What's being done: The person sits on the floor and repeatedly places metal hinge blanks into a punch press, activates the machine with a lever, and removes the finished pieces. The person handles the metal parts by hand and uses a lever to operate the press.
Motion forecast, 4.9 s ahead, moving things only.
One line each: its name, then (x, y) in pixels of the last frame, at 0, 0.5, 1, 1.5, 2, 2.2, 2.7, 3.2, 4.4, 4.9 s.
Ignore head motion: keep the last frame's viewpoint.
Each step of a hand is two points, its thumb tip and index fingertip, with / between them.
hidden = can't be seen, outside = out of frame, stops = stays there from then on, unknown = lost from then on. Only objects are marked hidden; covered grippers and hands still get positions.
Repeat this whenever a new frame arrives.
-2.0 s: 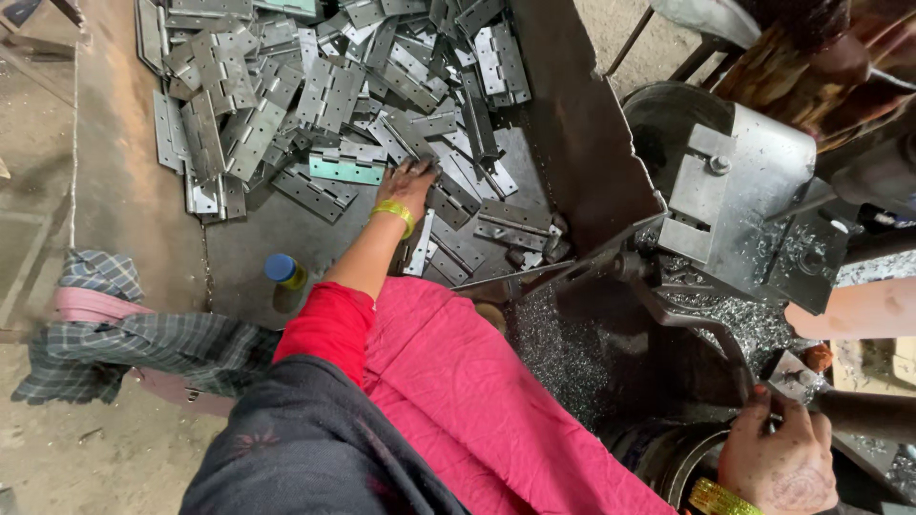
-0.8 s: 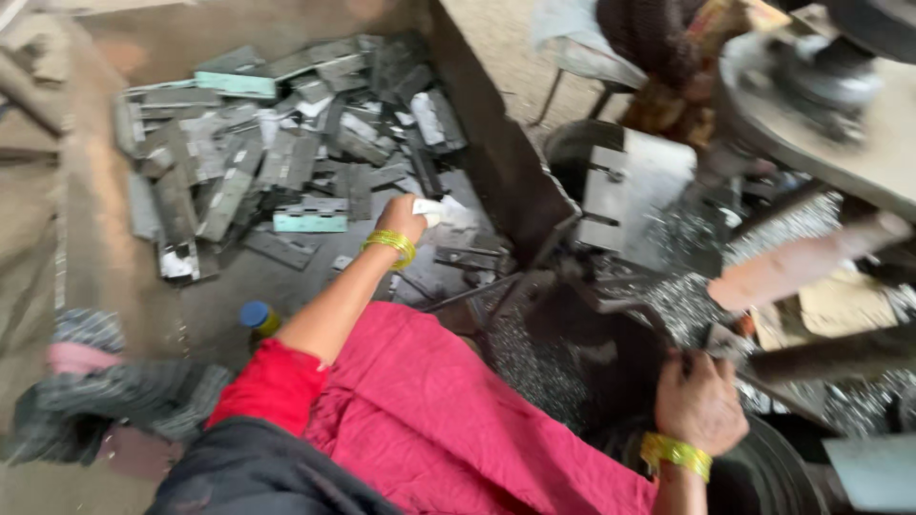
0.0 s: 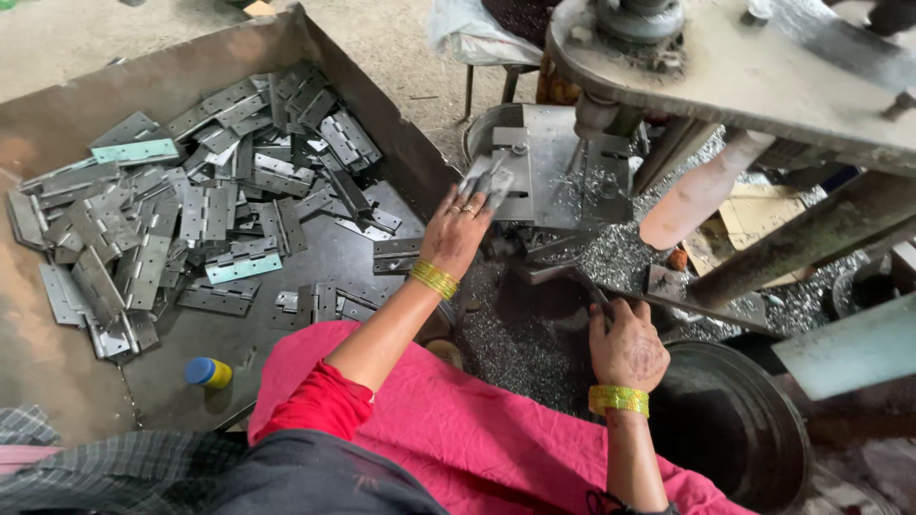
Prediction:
bent metal press lever: (587, 286) (590, 293) (590, 306) (592, 312) (594, 311) (599, 295) (599, 291) (588, 311) (593, 285) (597, 292)
steel hinge: (487, 183) (557, 209) (556, 200) (562, 198) (558, 183) (557, 183) (559, 167) (565, 164) (556, 149) (561, 150)
left hand: (482, 213)/(495, 187) (562, 247)/(566, 217) (555, 232)/(554, 215) (556, 237)/(552, 227) (560, 217)/(554, 207) (555, 222)/(554, 220) (559, 201)/(555, 197) (553, 200)/(552, 195) (551, 194)/(546, 180) (554, 188)/(552, 167)
right hand: (595, 305)/(609, 309) (592, 321)/(622, 311) (594, 329)/(612, 339) (590, 333)/(607, 351) (592, 332)/(612, 352) (605, 318)/(629, 340) (604, 312)/(627, 337) (591, 331)/(607, 351) (602, 315)/(626, 335) (604, 320)/(631, 332)

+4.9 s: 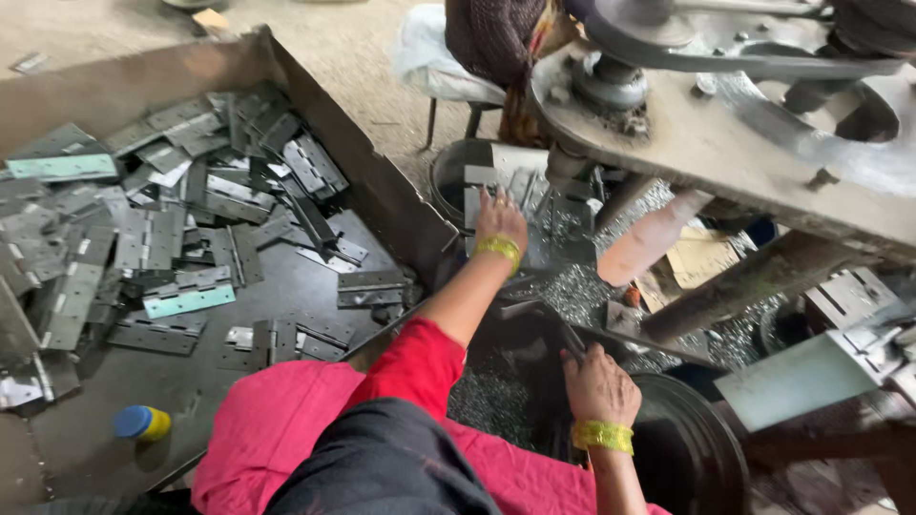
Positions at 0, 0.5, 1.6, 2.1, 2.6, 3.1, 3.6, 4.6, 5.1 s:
bent metal press lever: (558, 326) (554, 330) (555, 331) (550, 329) (556, 333) (552, 341) (551, 347) (555, 326) (549, 341)
steel hinge: hidden (555, 283) (519, 228) (522, 232) (520, 216) (520, 205) (521, 189) stops
left hand: (518, 225)/(515, 204) (524, 275)/(536, 268) (520, 250)/(516, 232) (523, 270)/(517, 251) (493, 213)/(501, 211) (490, 202)/(502, 203) (520, 223)/(511, 220) (508, 234)/(504, 218) (518, 220)/(511, 203)
right hand: (566, 354)/(590, 365) (559, 353)/(581, 354) (559, 361)/(580, 371) (562, 356)/(580, 372) (561, 360)/(583, 377) (557, 363)/(577, 385) (554, 372)/(572, 391) (563, 351)/(580, 366) (555, 364)/(570, 381)

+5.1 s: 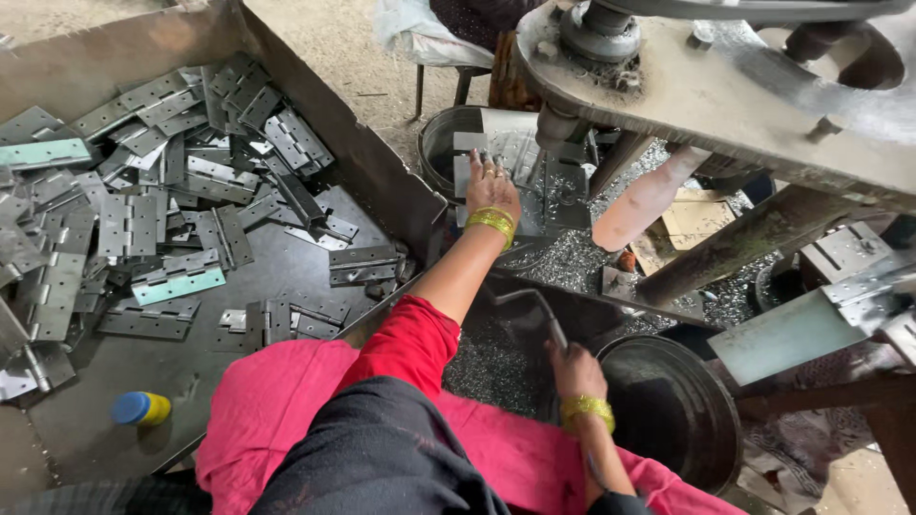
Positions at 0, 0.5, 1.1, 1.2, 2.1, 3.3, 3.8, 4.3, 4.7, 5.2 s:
bent metal press lever: (545, 308) (556, 290) (547, 281) (549, 281) (554, 290) (550, 296) (551, 298) (549, 286) (549, 272) (553, 268)
steel hinge: (364, 266) (364, 266) (364, 266) (364, 266) (353, 253) (468, 210) (516, 216) (506, 202) stops
left hand: (510, 187)/(503, 169) (492, 274)/(498, 258) (326, 309)/(326, 284) (319, 305)/(318, 280) (349, 275)/(341, 259) (465, 209)/(484, 193) (521, 254)/(527, 246) (514, 236)/(510, 218) (516, 231)/(507, 212) (531, 245)/(510, 209)
right hand: (552, 330)/(567, 346) (575, 312)/(588, 303) (581, 321)/(594, 319) (579, 319)/(593, 321) (577, 318)/(589, 314) (569, 319)/(582, 311) (567, 320)/(583, 313) (570, 313)/(583, 322) (569, 295)/(587, 301) (576, 287)/(589, 298)

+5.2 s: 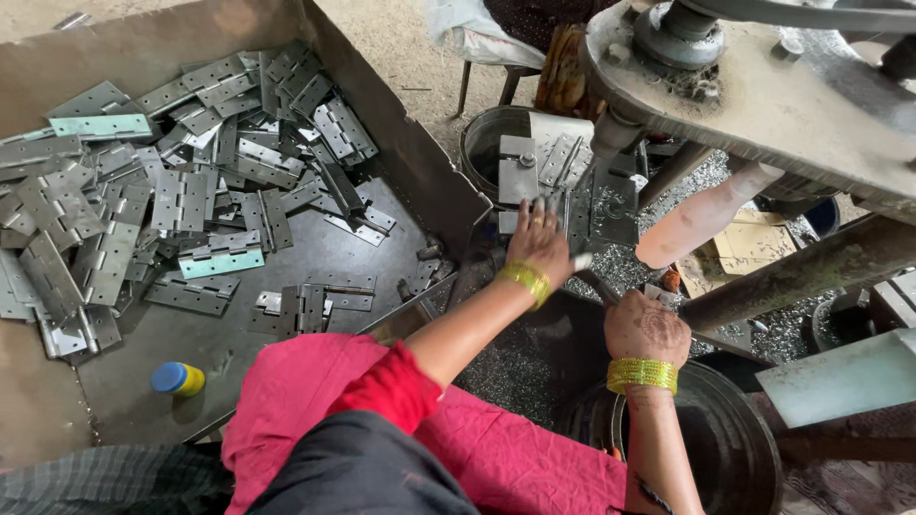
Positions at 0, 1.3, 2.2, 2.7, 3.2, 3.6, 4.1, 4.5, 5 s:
bent metal press lever: (594, 282) (580, 287) (583, 322) (582, 326) (586, 309) (583, 315) (579, 314) (576, 323) (583, 290)
steel hinge: (558, 212) (546, 192) (551, 207) (556, 203) (550, 189) (552, 185) (556, 170) (560, 162) (555, 197)
left hand: (572, 255)/(553, 217) (550, 231)/(542, 204) (554, 244)/(548, 225) (553, 241)/(548, 223) (550, 220)/(544, 202) (545, 216)/(541, 201) (533, 195)/(527, 176) (544, 192)/(545, 180) (546, 247)/(547, 224)
right hand: (617, 304)/(629, 317) (604, 318)/(605, 322) (584, 348)/(602, 367) (584, 350)/(598, 369) (592, 329)/(611, 349) (581, 345)/(599, 364) (580, 349)/(595, 367) (584, 348)/(602, 371) (595, 308)/(621, 321)

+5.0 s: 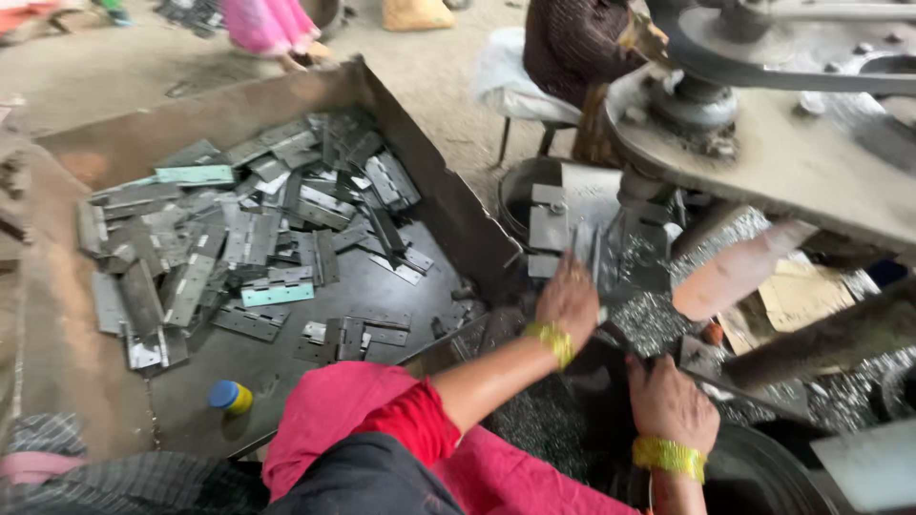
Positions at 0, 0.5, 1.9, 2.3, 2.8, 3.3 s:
bent metal press lever: (618, 340) (616, 355) (624, 348) (618, 377) stops
steel hinge: hidden (638, 246) (591, 254) (594, 256) (590, 240) (591, 230)
left hand: (581, 295)/(582, 272) (623, 270)/(620, 267) (601, 283)/(583, 257) (600, 292)/(583, 259) (585, 268)/(580, 242) (591, 256)/(585, 229)
right hand: (631, 359)/(659, 375) (623, 374)/(646, 372) (624, 368)/(654, 380) (615, 411)/(636, 426) (613, 405)/(633, 422) (620, 406)/(643, 424)

